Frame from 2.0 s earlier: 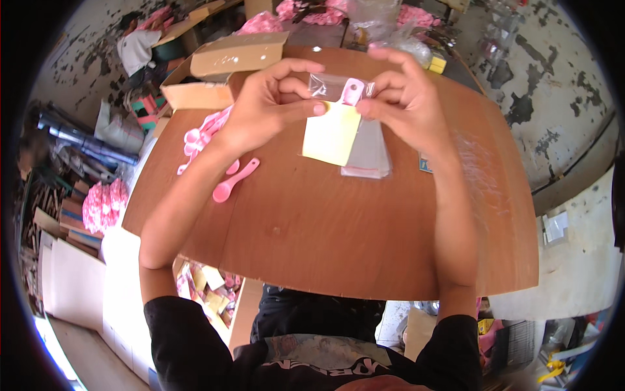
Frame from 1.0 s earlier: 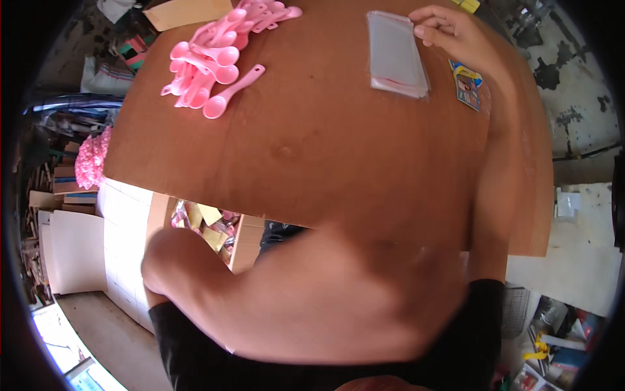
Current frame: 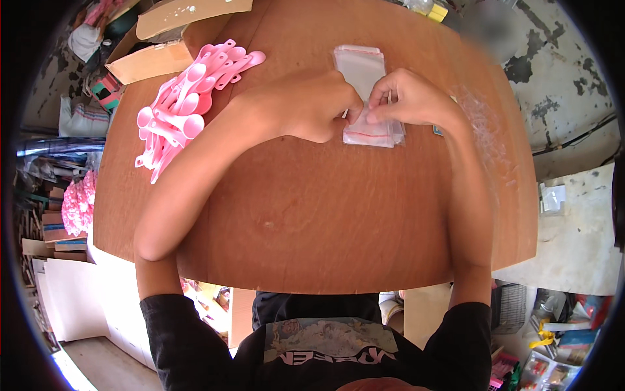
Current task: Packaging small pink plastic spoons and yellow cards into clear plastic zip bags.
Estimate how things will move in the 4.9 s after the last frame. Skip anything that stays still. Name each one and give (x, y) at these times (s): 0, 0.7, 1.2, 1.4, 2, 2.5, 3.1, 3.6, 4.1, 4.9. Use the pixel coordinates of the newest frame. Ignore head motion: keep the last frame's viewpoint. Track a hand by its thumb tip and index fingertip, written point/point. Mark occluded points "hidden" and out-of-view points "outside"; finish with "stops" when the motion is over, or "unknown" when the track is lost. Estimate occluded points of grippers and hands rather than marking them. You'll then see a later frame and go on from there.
clear plastic bag: (367, 96) (362, 98) (359, 75) (375, 64) (353, 86) (353, 83) (381, 58) (349, 77) (330, 59) (269, 10)
yellow card with blue printed front: (438, 130) (438, 130) (438, 116) (442, 112) (466, 91) (436, 47) (383, 51) (333, 89) (314, 81) (261, 37)
left hand: (330, 119)/(338, 119) (337, 130)/(343, 125) (368, 66)/(368, 60) (373, 59)/(368, 47) (373, 53)/(365, 58) (372, 73)/(369, 67) (377, 59)/(374, 59) (370, 48)/(371, 36) (360, 61)/(362, 25) (299, 5)/outside
right hand: (377, 120)/(377, 109) (388, 68)/(391, 73) (436, 98)/(431, 92) (455, 139)/(452, 124) (490, 106)/(490, 98) (474, 61)/(468, 53) (421, 40)/(418, 34) (377, 71)/(368, 65) (381, 45)/(364, 42) (225, 147)/(216, 139)

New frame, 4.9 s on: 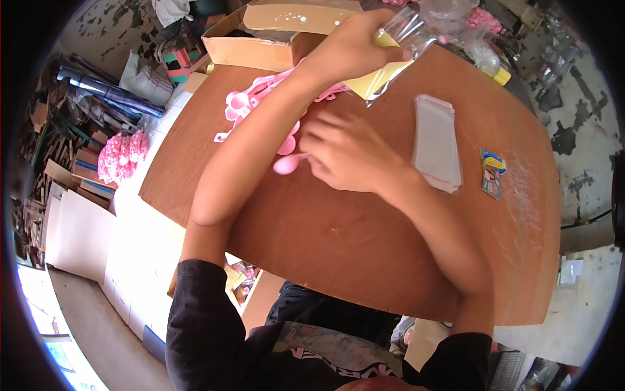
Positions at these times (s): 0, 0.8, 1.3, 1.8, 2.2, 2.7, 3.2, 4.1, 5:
clear plastic bag: (393, 54) (480, 88) (475, 92) (469, 106) (505, 120) (482, 139) (480, 136) (482, 142) (501, 139)
yellow card with blue printed front: (379, 72) (456, 92) (453, 102) (452, 119) (498, 132) (472, 154) (469, 151) (466, 155) (486, 152)
pink plastic spoon: (298, 159) (534, 93) (500, 82) (490, 98) (509, 123) (491, 139) (491, 134) (486, 150) (508, 143)
left hand: (409, 55)/(403, 29) (479, 104)/(491, 69) (479, 111)/(494, 77) (483, 119)/(493, 73) (493, 106)/(493, 62) (494, 95)/(494, 93) (496, 96)/(495, 98) (488, 114)/(492, 105) (507, 99)/(509, 91)
right hand: (317, 152)/(311, 142) (551, 107)/(549, 96) (515, 81)/(525, 67) (507, 81)/(504, 75) (524, 97)/(522, 89) (508, 107)/(503, 94) (513, 101)/(514, 93) (528, 106)/(527, 102) (574, 125)/(570, 118)

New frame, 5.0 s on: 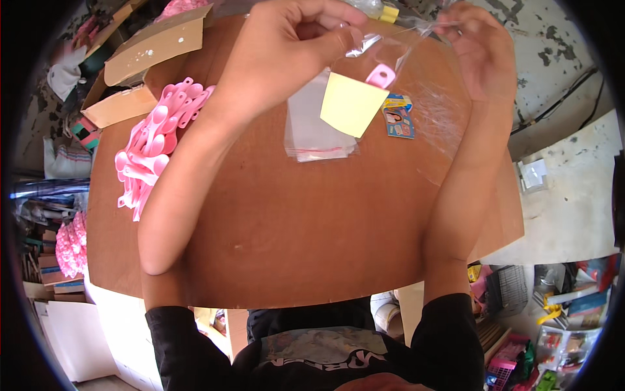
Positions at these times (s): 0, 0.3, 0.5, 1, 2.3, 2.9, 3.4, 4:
clear plastic bag: (366, 80) (348, 75) (349, 79) (345, 55) (277, 166) (279, 178) (275, 182) (269, 177)
yellow card with blue printed front: (353, 104) (332, 96) (330, 99) (334, 71) (281, 182) (281, 185) (275, 189) (271, 185)
pink plastic spoon: (378, 80) (361, 65) (361, 75) (363, 48) (284, 145) (285, 147) (281, 151) (278, 144)
left hand: (354, 31)/(358, 21) (358, 25)/(363, 12) (351, 32)/(354, 16) (329, 10)/outside (249, 143)/(253, 137) (243, 150)/(254, 139) (237, 154)/(250, 148) (254, 154)/(251, 129)
right hand: (471, 25)/(463, 20) (464, 100)/(463, 98) (469, 102)/(471, 102) (366, 14)/(362, 13) (292, 135)/(286, 130) (298, 137)/(288, 136) (298, 142)/(288, 143) (287, 160)/(284, 140)

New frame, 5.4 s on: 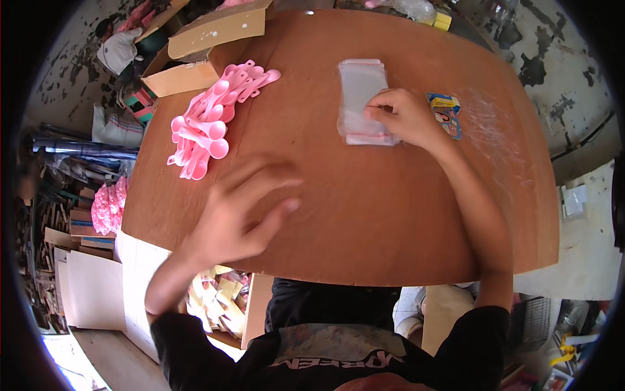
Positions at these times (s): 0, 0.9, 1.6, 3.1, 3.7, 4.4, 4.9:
clear plastic bag: (363, 101) (367, 98) (373, 103) (355, 119) (348, 109) (340, 121) (319, 172)
yellow card with blue printed front: (445, 114) (445, 114) (464, 83) (355, 124) (345, 115) (332, 141) (305, 197)
left hand: (288, 202)/(295, 180) (357, 98)/(357, 77) (364, 97)/(367, 95) (370, 100)/(373, 89) (361, 76)/(363, 70) (367, 91)/(357, 68) (336, 187)/(338, 162)
right hand: (371, 113)/(372, 111) (429, 111)/(426, 104) (498, 84)/(497, 76) (380, 104)/(375, 95) (366, 93)/(362, 83) (352, 106)/(348, 99) (273, 70)/(267, 68)

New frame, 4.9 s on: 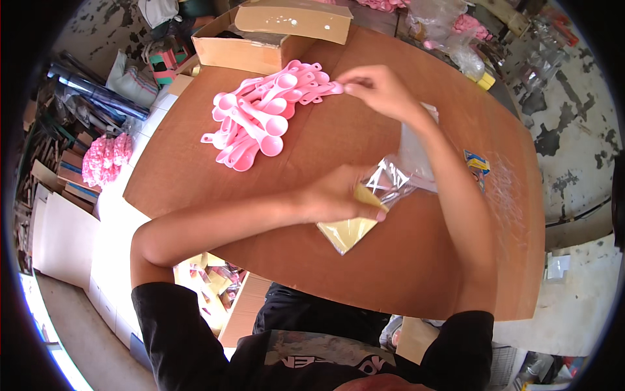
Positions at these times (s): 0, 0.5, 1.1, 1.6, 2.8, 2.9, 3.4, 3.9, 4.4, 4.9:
clear plastic bag: (369, 200) (354, 210) (396, 193) (413, 198) (449, 161) (449, 160) (431, 165) (450, 162) (445, 146) (453, 142)
yellow card with blue printed front: (351, 221) (339, 230) (383, 207) (400, 211) (440, 182) (439, 181) (417, 180) (434, 187) (426, 169) (433, 169)
pink plastic spoon: hidden hidden (465, 127) (437, 166) (449, 162) (448, 161) (439, 159) (446, 158) (437, 144) (443, 142)
left hand: (385, 220)/(387, 196) (372, 225)/(375, 199) (415, 206)/(416, 179) (434, 179)/(429, 182) (455, 122)/(456, 130) (455, 122)/(457, 128) (454, 143)/(458, 133) (453, 130)/(458, 106) (447, 114)/(449, 91) (455, 109)/(455, 85)
right hand: (345, 86)/(338, 81) (293, 77)/(280, 75) (466, 130)/(487, 98) (451, 151)/(457, 140) (471, 131)/(468, 122) (471, 129)/(468, 121) (474, 137)/(476, 132) (541, 138)/(533, 134) (525, 167)/(525, 166) (517, 170)/(522, 171)

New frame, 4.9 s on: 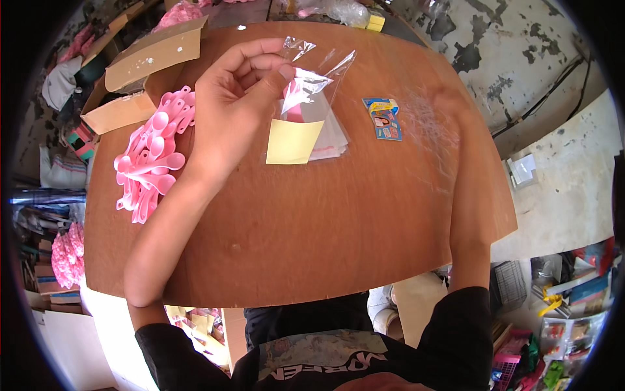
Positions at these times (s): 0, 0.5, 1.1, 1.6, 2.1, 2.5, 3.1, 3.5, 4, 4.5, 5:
clear plastic bag: (304, 104) (289, 101) (285, 103) (297, 106) (294, 99) (288, 98) (288, 95) (290, 107) (293, 117) (290, 118) (289, 114)
yellow card with blue printed front: (293, 142) (280, 139) (277, 139) (286, 140) (287, 125) (287, 126) (288, 129) (292, 128) (295, 132) (291, 133) (289, 128)
pink plastic spoon: (292, 109) (277, 105) (276, 108) (286, 110) (287, 94) (278, 100) (275, 97) (279, 91) (282, 88) (278, 93) (282, 87)
left hand: (286, 71)/(282, 46) (267, 66)/(262, 43) (267, 73)/(263, 50) (279, 77)/(275, 53) (271, 58)/(260, 38) (292, 95)/(296, 68) (271, 74)/(284, 71) (268, 70)/(282, 62) (261, 72)/(278, 61) (253, 77)/(269, 78) (270, 87)/(275, 74)
right hand: (430, 94)/(436, 93) (373, 76)/(375, 76) (332, 92)/(330, 83) (434, 86)/(431, 85) (302, 38)/(302, 35) (283, 41)/(284, 47) (305, 75)/(301, 72) (314, 68)/(310, 62) (324, 71)/(317, 64) (325, 81)/(317, 80) (310, 92)/(312, 75)

